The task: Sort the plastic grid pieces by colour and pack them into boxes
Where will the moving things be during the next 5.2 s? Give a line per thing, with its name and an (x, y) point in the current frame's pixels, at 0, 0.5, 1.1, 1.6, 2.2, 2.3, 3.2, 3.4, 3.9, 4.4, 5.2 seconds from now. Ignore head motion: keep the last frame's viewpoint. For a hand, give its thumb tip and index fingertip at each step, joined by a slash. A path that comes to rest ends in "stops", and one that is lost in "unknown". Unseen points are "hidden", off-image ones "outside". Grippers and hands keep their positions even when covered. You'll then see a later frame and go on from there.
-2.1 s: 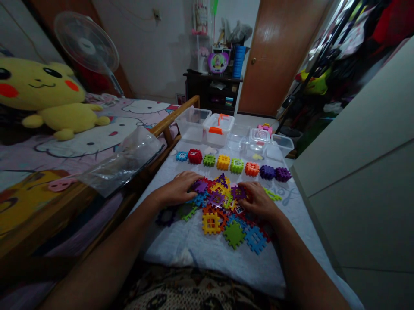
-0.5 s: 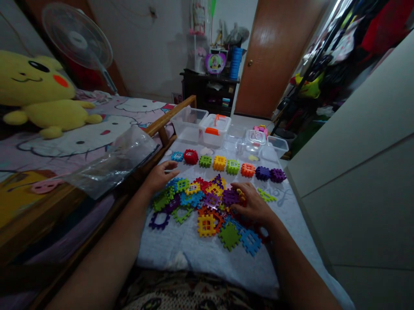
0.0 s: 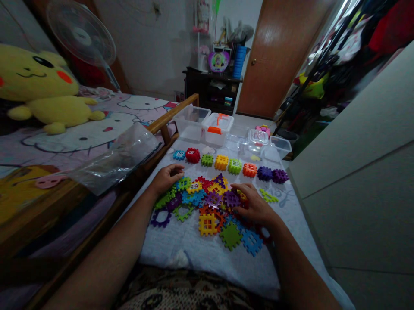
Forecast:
solid purple square tile: (232, 199) (231, 199) (231, 199) (232, 199) (255, 183) (275, 175) (282, 173) stops
right hand: (237, 208)/(230, 187) (235, 207)/(230, 188) (232, 209)/(228, 191) (233, 209)/(230, 194) (256, 192)/(255, 178) (271, 183)/(272, 170) (282, 182)/(281, 163) (281, 183)/(280, 164) (278, 183)/(278, 168) unknown

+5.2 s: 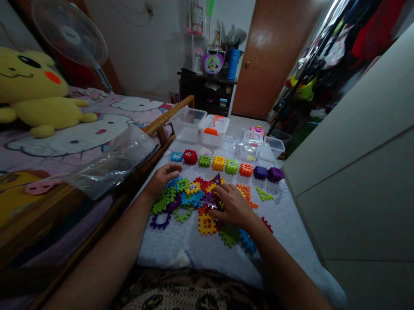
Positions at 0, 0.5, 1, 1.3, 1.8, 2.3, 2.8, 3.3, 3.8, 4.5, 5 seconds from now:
purple window tile: (212, 200) (221, 196) (230, 192) stops
lime green window tile: (182, 184) (182, 184) (182, 184) (182, 184) (194, 182) (206, 190) stops
solid green square tiles: (162, 201) (162, 201) (162, 201) (162, 201) (162, 201) (162, 201) (167, 199) (173, 195) (190, 190) stops
left hand: (180, 172)/(181, 168) (180, 173)/(181, 169) (182, 177)/(181, 175) (185, 194)/(187, 181) (198, 191)/(196, 176) (185, 192)/(186, 176) (166, 208)/(170, 192) (176, 188)/(181, 184) (187, 186)/(194, 178) (171, 197)/(176, 192) (188, 179)/(194, 180)
right hand: (212, 211)/(212, 196) (223, 203)/(219, 190) (232, 194)/(230, 187) (233, 194)/(230, 188) stops

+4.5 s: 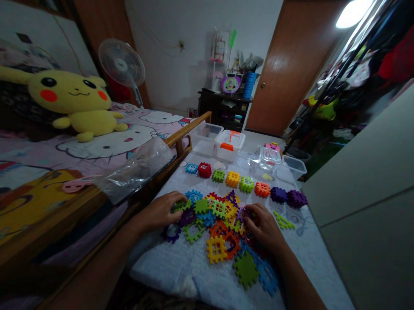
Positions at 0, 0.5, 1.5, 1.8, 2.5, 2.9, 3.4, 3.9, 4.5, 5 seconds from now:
solid green square tiles: (202, 206) (203, 205) (202, 204) (203, 203) (206, 200) (208, 203) (209, 202) (210, 196) (221, 174) (221, 175)
left hand: (183, 212)/(188, 206) (202, 194)/(207, 195) (202, 214)/(205, 197) (200, 215)/(204, 202) (204, 211)/(208, 196) (207, 214)/(209, 199) (211, 211)/(208, 199) (211, 205)/(211, 192) (218, 180)/(222, 172) (218, 181)/(225, 170)

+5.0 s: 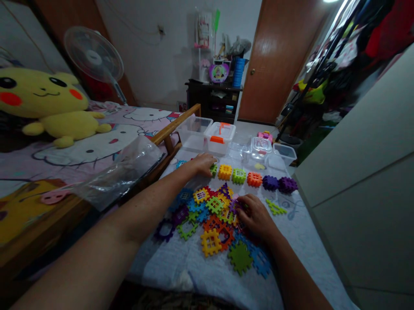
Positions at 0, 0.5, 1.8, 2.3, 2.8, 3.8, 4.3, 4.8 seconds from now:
light blue grid tile: hidden hidden hidden hidden hidden hidden (169, 196) (165, 187)
left hand: (210, 175)/(217, 164) (193, 188)/(201, 184) (181, 188)/(183, 187) (175, 194)/(181, 184) (184, 201)/(189, 189) (175, 196)/(184, 183) (169, 205)/(175, 188) (166, 187)/(167, 185)

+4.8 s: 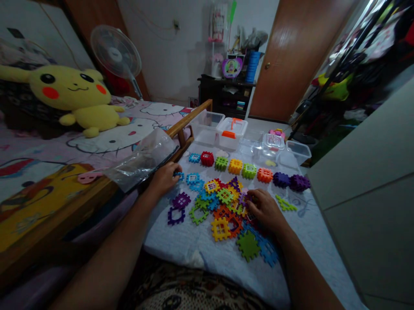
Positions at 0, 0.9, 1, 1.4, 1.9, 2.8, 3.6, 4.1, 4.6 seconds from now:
light blue window tile: (193, 178) (193, 178) (193, 178) (193, 178) (193, 178) (195, 176) (194, 160) (197, 156) (196, 157)
light blue grid tile: (179, 177) (182, 183) (182, 183) (182, 183) (181, 185) hidden hidden hidden hidden
left hand: (180, 177)/(181, 175) (183, 191)/(185, 178) (181, 192)/(185, 178) (182, 191)/(188, 179) (177, 193)/(184, 180) (193, 183)/(197, 174) (192, 168)/(195, 158) (191, 160)/(198, 155) (192, 162)/(199, 156)

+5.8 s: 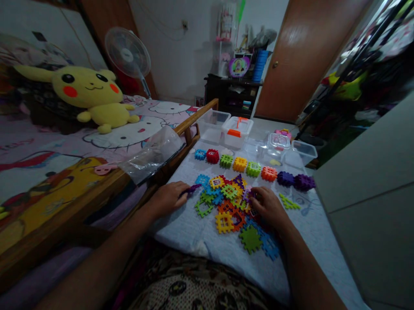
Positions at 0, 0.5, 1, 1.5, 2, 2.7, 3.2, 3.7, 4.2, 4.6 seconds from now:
purple patterned square tile: (192, 189) (195, 177) (196, 178) (198, 180) (219, 175) (249, 200) (251, 199) (250, 195) (250, 195) (255, 193)
left hand: (186, 196)/(190, 193) (223, 191)/(228, 188) (192, 185)/(199, 174) (196, 186)/(198, 178) (215, 182)/(213, 180) (206, 173)/(207, 171) stops
right hand: (252, 198)/(249, 193) (251, 198)/(249, 193) (252, 197)/(249, 193) (255, 196)/(251, 192) (257, 193)/(253, 190) (244, 210)/(244, 191) (246, 208)/(248, 191) (245, 203)/(247, 190) (247, 203)/(247, 190) (251, 201)/(251, 190)

